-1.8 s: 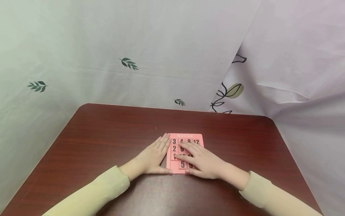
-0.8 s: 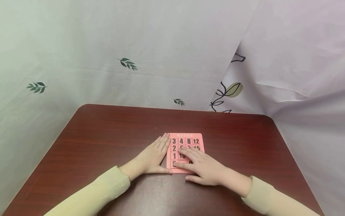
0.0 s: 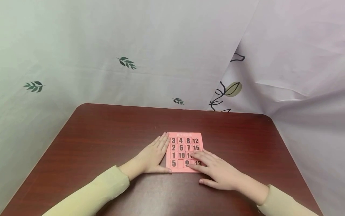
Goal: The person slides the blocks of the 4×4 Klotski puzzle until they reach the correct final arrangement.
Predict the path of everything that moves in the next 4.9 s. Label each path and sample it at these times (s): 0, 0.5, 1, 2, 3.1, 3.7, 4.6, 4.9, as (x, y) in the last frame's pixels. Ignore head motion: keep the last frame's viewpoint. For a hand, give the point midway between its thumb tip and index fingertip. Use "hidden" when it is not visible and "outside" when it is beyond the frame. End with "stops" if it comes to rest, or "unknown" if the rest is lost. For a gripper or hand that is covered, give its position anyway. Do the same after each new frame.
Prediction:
pink number 13 tile: (198, 163) (198, 163) (198, 164) (190, 164) stops
pink number 14 tile: hidden hidden (197, 155) (197, 156) (198, 164) stops
pink number 15 tile: (196, 148) (196, 148) (196, 148) (196, 148) (196, 149) (197, 156) stops
pink number 12 tile: (195, 140) (195, 140) (195, 140) (195, 140) (195, 140) (195, 140) (196, 148) (196, 148)
right hand: (192, 176) (192, 174) (202, 177) (198, 165) (197, 160) (198, 163) (195, 158) (188, 151)

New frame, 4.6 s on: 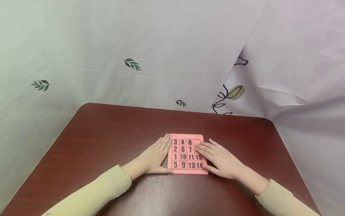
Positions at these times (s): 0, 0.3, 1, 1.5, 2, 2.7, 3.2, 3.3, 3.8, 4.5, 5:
pink number 8 tile: (190, 142) (190, 142) (191, 143) (197, 142) hidden hidden hidden hidden hidden hidden (197, 142)
pink number 4 tile: (183, 142) (183, 142) (183, 142) (183, 142) (183, 142) (190, 142) hidden hidden hidden hidden (190, 142)
pink number 3 tile: (175, 142) (175, 142) (175, 142) (175, 142) (175, 142) (175, 142) (178, 142) (181, 142) hidden hidden (183, 142)
pink number 2 tile: (175, 149) (175, 149) (175, 149) (175, 149) (175, 149) (175, 149) (175, 149) (175, 149) (175, 149) (176, 142) (176, 142)
right hand: (196, 159) (190, 153) (191, 150) (196, 150) (184, 149) (187, 150) (176, 150) (178, 150) (178, 155) (176, 150) (176, 166)

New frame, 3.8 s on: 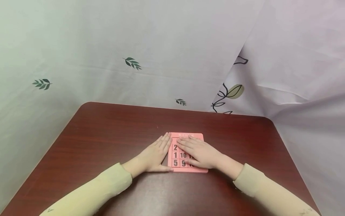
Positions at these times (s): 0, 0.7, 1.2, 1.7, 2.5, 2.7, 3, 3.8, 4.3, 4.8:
pink number 1 tile: (175, 155) (175, 155) (175, 155) (176, 148) stops
pink number 5 tile: (175, 163) (175, 163) (175, 163) (175, 163) (176, 155) stops
pink number 9 tile: (183, 163) (183, 163) (183, 163) (183, 163) (183, 163) (183, 163) (184, 163) (176, 162) stops
pink number 13 tile: (191, 164) (191, 164) hidden hidden hidden hidden hidden hidden (191, 163) (184, 163)
pink number 2 tile: (175, 148) (176, 141) stops
right hand: (178, 154) (176, 148) (177, 164) (175, 157) (176, 167) (176, 166) (184, 173) (183, 174) (196, 174) (190, 174)

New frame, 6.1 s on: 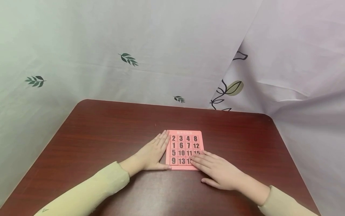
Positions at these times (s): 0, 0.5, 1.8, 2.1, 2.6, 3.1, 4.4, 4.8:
pink number 15 tile: (197, 153) (197, 154) (198, 162) stops
pink number 12 tile: (196, 146) (196, 146) (196, 151) (197, 155) stops
pink number 8 tile: (196, 139) (196, 139) (196, 139) (196, 139) (196, 140) (196, 147) stops
right hand: (194, 172) (198, 166) (198, 161) (198, 166) (195, 151) (195, 158) (189, 149) (189, 148)

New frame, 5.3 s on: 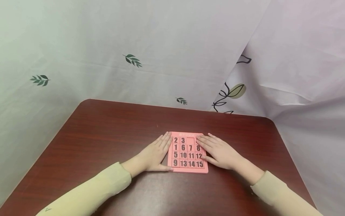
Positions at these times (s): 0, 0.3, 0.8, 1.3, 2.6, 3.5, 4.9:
pink number 3 tile: (183, 140) (183, 140) (189, 141) (190, 141) hidden hidden (191, 141)
right hand: (197, 151) (187, 150) (186, 149) (187, 149) (179, 155) (176, 155) (176, 175)

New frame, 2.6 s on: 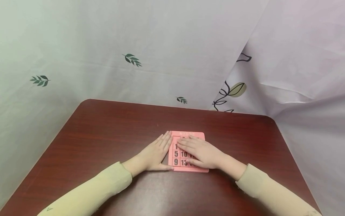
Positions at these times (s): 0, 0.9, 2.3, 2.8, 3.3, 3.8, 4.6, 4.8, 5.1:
pink number 9 tile: (176, 162) (176, 162) (176, 161) (176, 154) stops
pink number 13 tile: (184, 163) (184, 163) hidden hidden (184, 162) (184, 162) (176, 162) stops
right hand: (179, 154) (176, 154) (177, 175) (177, 165) (188, 172) (186, 175) (178, 176) (184, 175) (193, 177)

